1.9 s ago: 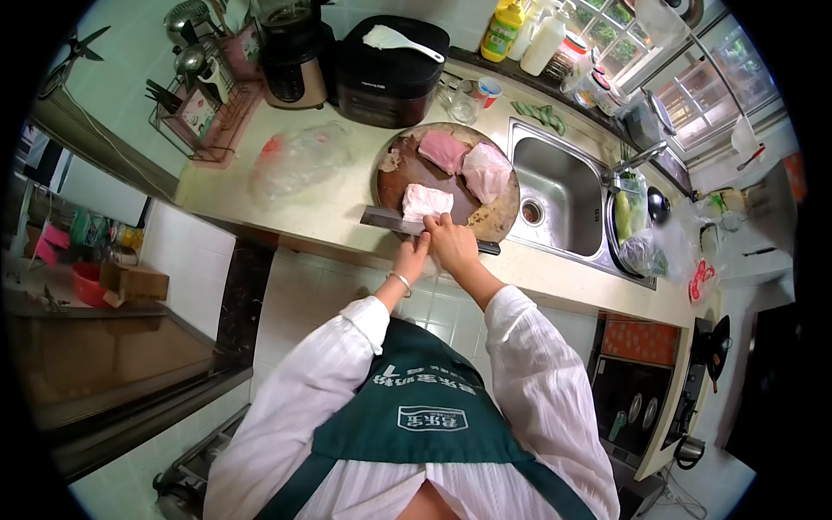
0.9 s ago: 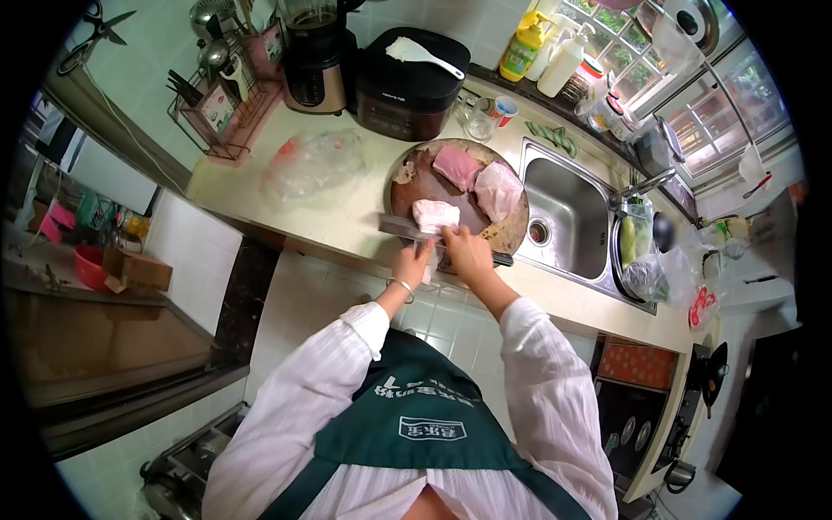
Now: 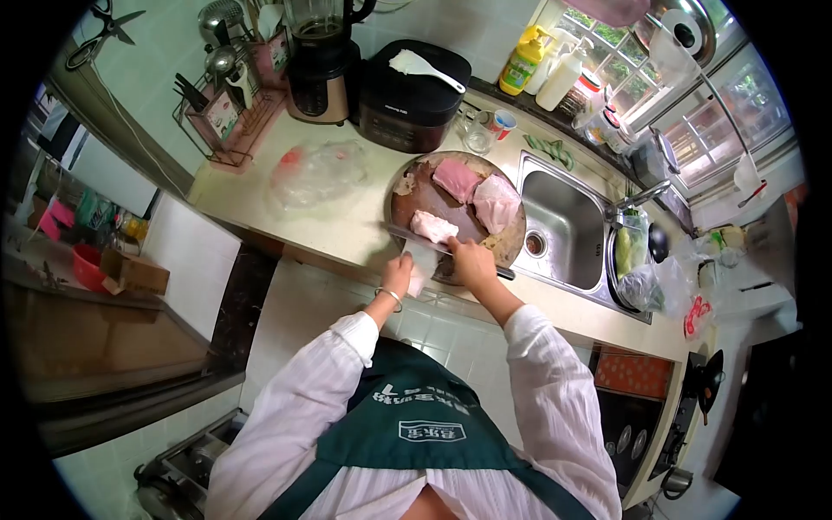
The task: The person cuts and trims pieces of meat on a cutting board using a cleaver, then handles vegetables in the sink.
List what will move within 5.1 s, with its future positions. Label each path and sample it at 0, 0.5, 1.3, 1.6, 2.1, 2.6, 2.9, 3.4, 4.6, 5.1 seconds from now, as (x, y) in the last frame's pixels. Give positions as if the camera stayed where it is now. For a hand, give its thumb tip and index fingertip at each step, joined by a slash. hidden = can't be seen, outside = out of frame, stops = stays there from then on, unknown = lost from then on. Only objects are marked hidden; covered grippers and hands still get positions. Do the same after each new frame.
cleaver with black handle: (434, 247) (447, 256) (434, 249) (416, 243) (420, 238) (445, 240) (436, 248) (417, 241) (470, 244) (520, 281)
strip of pork skin: (419, 265) (419, 271) (417, 268) (418, 258) (418, 264) (413, 266) (415, 265) (412, 270) (403, 274) (415, 218)
left hand: (410, 254)/(410, 271) (413, 261)/(415, 275) (410, 262)/(407, 276) (429, 266)/(427, 276) (414, 262)/(411, 273) (403, 263)/(405, 275) (412, 258)/(408, 270) (415, 264)/(411, 277) (403, 267)/(400, 272) (412, 196)/(425, 212)
right hand: (456, 254)/(452, 247) (463, 258)/(461, 253) (454, 255)/(447, 247) (440, 250)/(434, 241) (441, 242)/(438, 237) (455, 250)/(455, 241) (450, 256)/(450, 247) (439, 251)/(433, 237) (484, 256)/(486, 252) (515, 297)/(517, 297)

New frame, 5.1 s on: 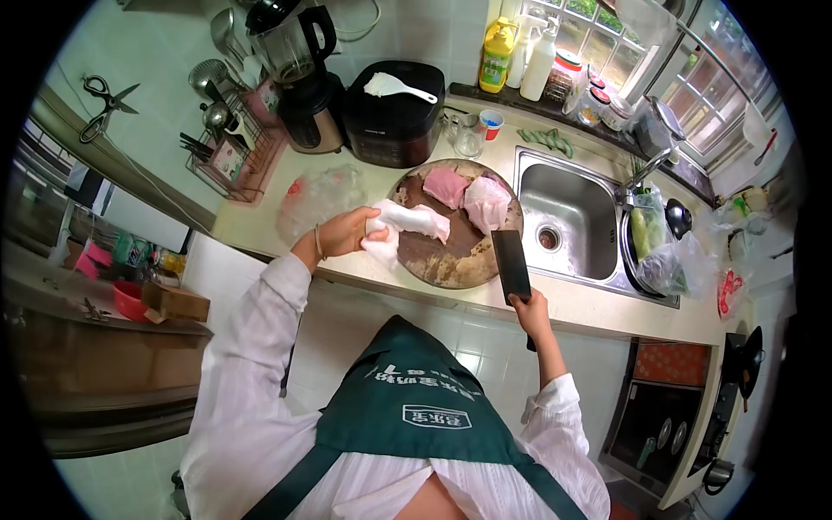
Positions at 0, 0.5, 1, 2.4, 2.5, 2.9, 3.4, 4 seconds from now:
cleaver with black handle: (515, 278) (528, 289) (514, 263) (531, 180) (524, 171) (519, 165) (512, 148) (512, 158)
strip of pork skin: (385, 231) (350, 160) (336, 159) (375, 207) (375, 215) (382, 226) (395, 224) (431, 178)
left hand: (379, 212)/(394, 224) (336, 157)/(345, 149) (319, 143)/(337, 130) (371, 180)/(374, 181) (370, 188)/(374, 189) (375, 202)/(377, 201) (391, 199)/(389, 197) (425, 163)/(423, 158)
right hand: (510, 295)/(514, 295) (525, 307)/(528, 306) (509, 282)/(512, 283) (537, 199)/(537, 180) (531, 192)/(529, 173) (523, 184)/(524, 168) (505, 161)/(508, 154) (431, 157)/(420, 151)

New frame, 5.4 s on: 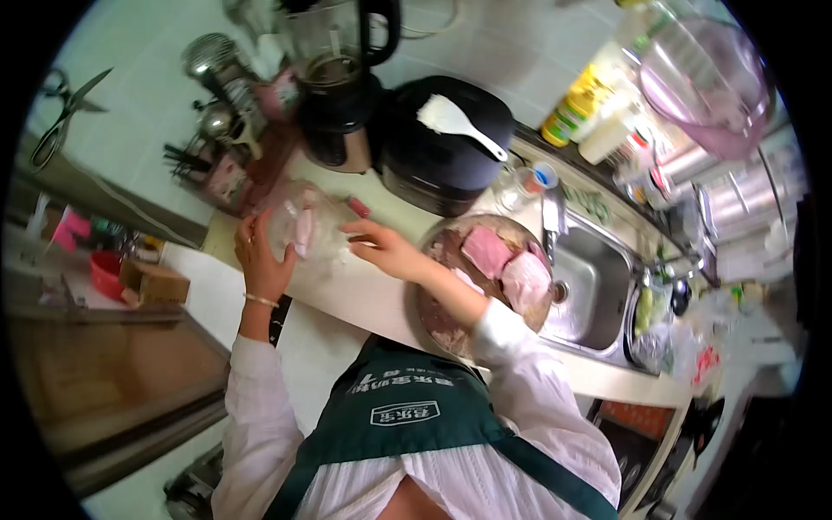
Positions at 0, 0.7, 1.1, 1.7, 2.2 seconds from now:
pale chunk of pork fat: (464, 281) (472, 283) (503, 238) (548, 248) (570, 246)
left hand: (286, 241)/(274, 219) (467, 289)/(480, 269) (495, 241)/(509, 228) (533, 253)/(551, 234) (549, 306)/(553, 283)
right hand: (354, 250)/(344, 229) (473, 297)/(484, 277) (506, 245)/(516, 233) (671, 312)/(663, 313) (663, 263)/(664, 257)

